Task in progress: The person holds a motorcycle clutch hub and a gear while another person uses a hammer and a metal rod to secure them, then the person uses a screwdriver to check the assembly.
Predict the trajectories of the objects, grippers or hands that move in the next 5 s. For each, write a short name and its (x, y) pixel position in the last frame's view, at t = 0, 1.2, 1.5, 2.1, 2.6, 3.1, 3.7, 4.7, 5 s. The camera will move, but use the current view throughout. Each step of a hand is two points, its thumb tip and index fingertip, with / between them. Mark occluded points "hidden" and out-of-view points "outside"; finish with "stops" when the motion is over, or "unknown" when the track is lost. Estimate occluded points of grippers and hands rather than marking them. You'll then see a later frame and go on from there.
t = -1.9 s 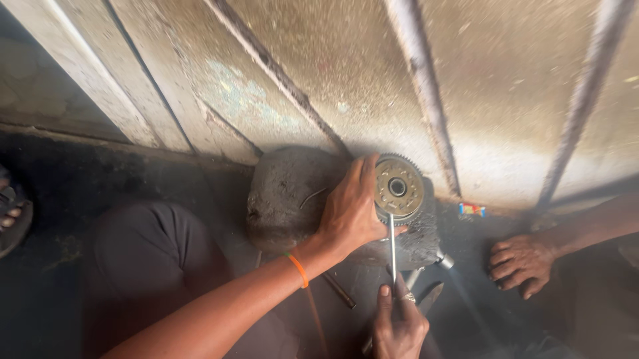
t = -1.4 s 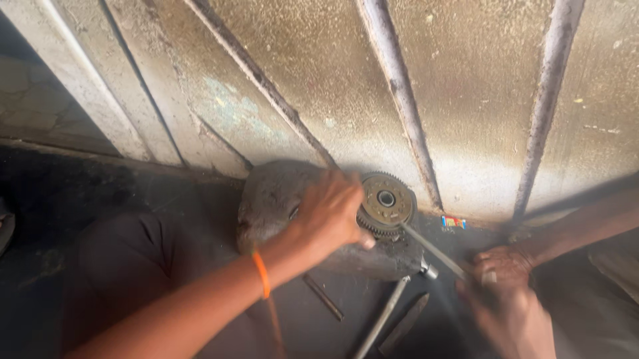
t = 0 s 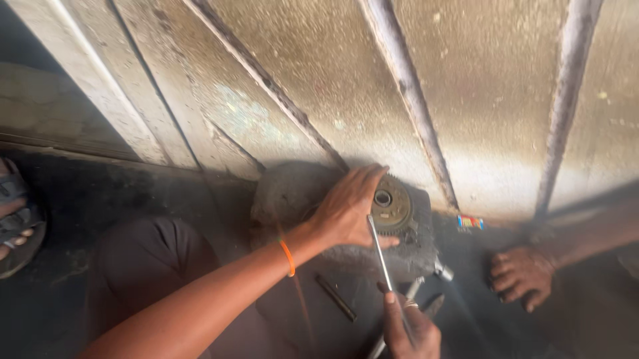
round clutch hub with gear: (385, 205) (385, 204) (384, 206) (388, 204) (378, 203) (377, 200) (370, 197) stops
green-handled screwdriver: (388, 284) (392, 277) (408, 277) (414, 290) (450, 304) (457, 304) (455, 304) (443, 308) (441, 306)
left hand: (394, 245)/(381, 165) (395, 247)/(381, 164) (392, 246)/(381, 165) (395, 246)/(383, 168) (365, 231)/(361, 157) (363, 222)/(350, 192) (347, 209)/(347, 181) (343, 208)/(350, 182) (355, 216)/(355, 186)
right hand: (386, 308)/(382, 291) (395, 284)/(384, 290) (418, 283)/(404, 287) (429, 291)/(400, 287) (454, 310)/(433, 296) (458, 315)/(440, 299) (458, 316)/(436, 302) (444, 311)/(427, 308) (442, 315)/(425, 305)

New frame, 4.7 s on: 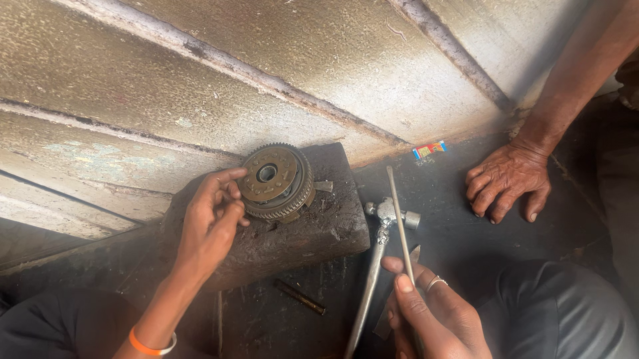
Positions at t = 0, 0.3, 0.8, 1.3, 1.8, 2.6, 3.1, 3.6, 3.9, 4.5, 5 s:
green-handled screwdriver: (408, 267) (407, 265) (407, 268) (408, 268) (406, 270) (398, 275) (362, 290) (355, 284) (386, 281) (393, 284) (389, 277)
left hand: (244, 205)/(245, 172) (259, 208)/(248, 175) (257, 206)/(247, 174) (249, 211)/(250, 175) (262, 209)/(253, 176) (260, 211)/(248, 173) (280, 216)/(232, 177) (269, 205)/(231, 174) (267, 209)/(222, 161) (278, 189)/(228, 151) (288, 227)/(270, 133)
right hand: (404, 272)/(394, 272) (404, 278)/(393, 270) (399, 279)/(395, 274) (403, 281)/(393, 270) (396, 279)/(390, 274) (389, 283)/(384, 277) (364, 300)/(358, 280) (361, 290)/(354, 277) (387, 297)/(385, 285) (385, 296)/(383, 284) (388, 289)/(385, 272)

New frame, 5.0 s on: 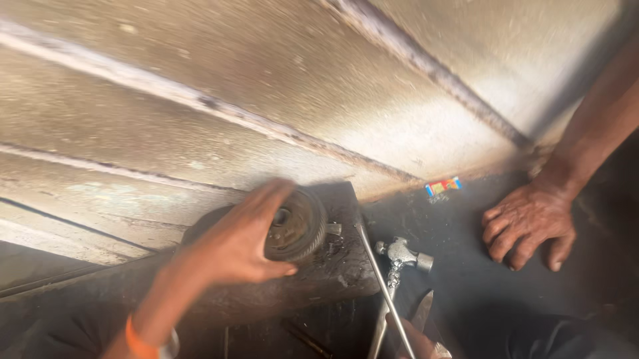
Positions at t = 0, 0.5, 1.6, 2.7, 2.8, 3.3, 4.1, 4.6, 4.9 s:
round clutch hub with gear: (292, 223) (292, 207) (289, 211) (291, 221) (295, 221) (301, 208) (301, 210) (300, 208) (298, 206)
green-handled screwdriver: (395, 315) (383, 283) (376, 281) (388, 280) (393, 276) (396, 268) (402, 265) (393, 257) (426, 266)
left hand: (293, 266)/(279, 170) (316, 251)/(277, 170) (314, 257)/(299, 175) (303, 268)/(309, 185) (307, 269)/(316, 186) (328, 248)/(320, 176) (324, 242)/(319, 179) (322, 244)/(318, 179) (317, 258)/(314, 169)
right hand: (394, 329)/(392, 309) (393, 303)/(383, 284) (384, 297)/(372, 281) (402, 298)/(406, 321) (404, 289)/(415, 312) (405, 282)/(403, 295) (408, 278)/(402, 257) (404, 272)/(398, 256) (434, 284)/(422, 276)

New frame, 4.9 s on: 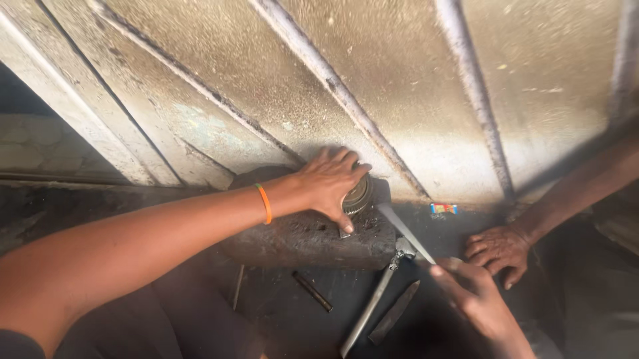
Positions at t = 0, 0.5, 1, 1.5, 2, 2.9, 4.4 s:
round clutch hub with gear: (349, 191) (346, 180) (312, 180) (343, 191) (339, 193) (336, 197) (338, 190)
green-handled screwdriver: (429, 259) (449, 249) (369, 195) (403, 194) (375, 190) (357, 199) (368, 184)
small flat metal chisel: (343, 232) (343, 232) (350, 207) hidden hidden hidden hidden
left hand: (354, 233)/(369, 169) (364, 208)/(343, 177) (324, 209)/(297, 164) (348, 229)/(337, 161) (328, 233)/(329, 159) (325, 242)/(320, 164) (323, 232)/(323, 160)
right hand: (435, 272)/(422, 267) (434, 262)/(433, 271) (347, 217)/(370, 211) (385, 209)/(404, 212) (375, 207)/(381, 195) (365, 218)/(368, 204) (384, 203)/(394, 190)

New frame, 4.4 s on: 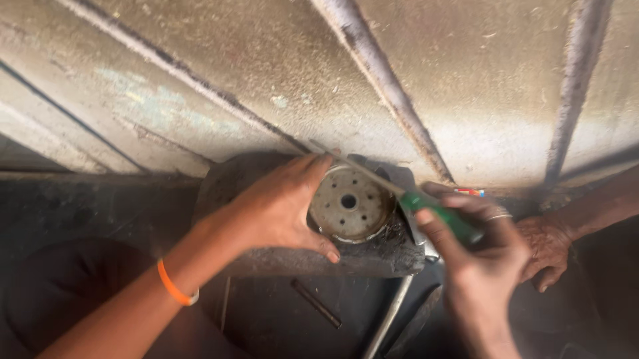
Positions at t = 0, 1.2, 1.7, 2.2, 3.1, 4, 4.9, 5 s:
green-handled screwdriver: (397, 191) (455, 212) (450, 209) (449, 209) (478, 218) (443, 232) (427, 226) (431, 230)
left hand: (331, 261)/(327, 151) (316, 268)/(319, 143) (337, 280)/(332, 148) (347, 282)/(336, 150) (339, 244)/(321, 123) (315, 171)/(304, 174) stops
right hand: (422, 223)/(438, 203) (525, 208)/(525, 196) (529, 191)/(512, 182) (520, 190)/(512, 193) (514, 239)/(505, 255) (471, 227)/(471, 247) (476, 231)/(465, 237) (461, 233)/(459, 245)

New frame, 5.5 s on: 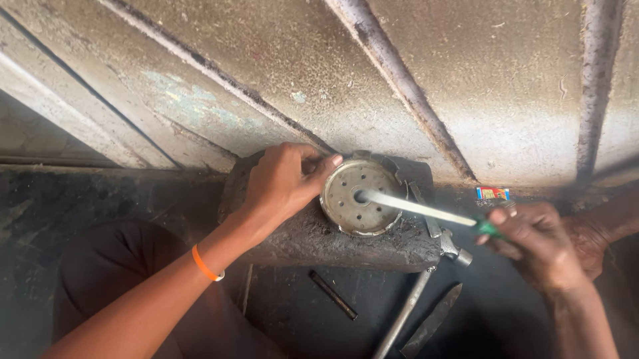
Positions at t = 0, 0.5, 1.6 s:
left hand: (342, 161)/(327, 166) (341, 163)/(329, 165) (302, 180)/(295, 169)
right hand: (491, 220)/(479, 238) (491, 211)/(485, 232) (496, 200)/(483, 224)

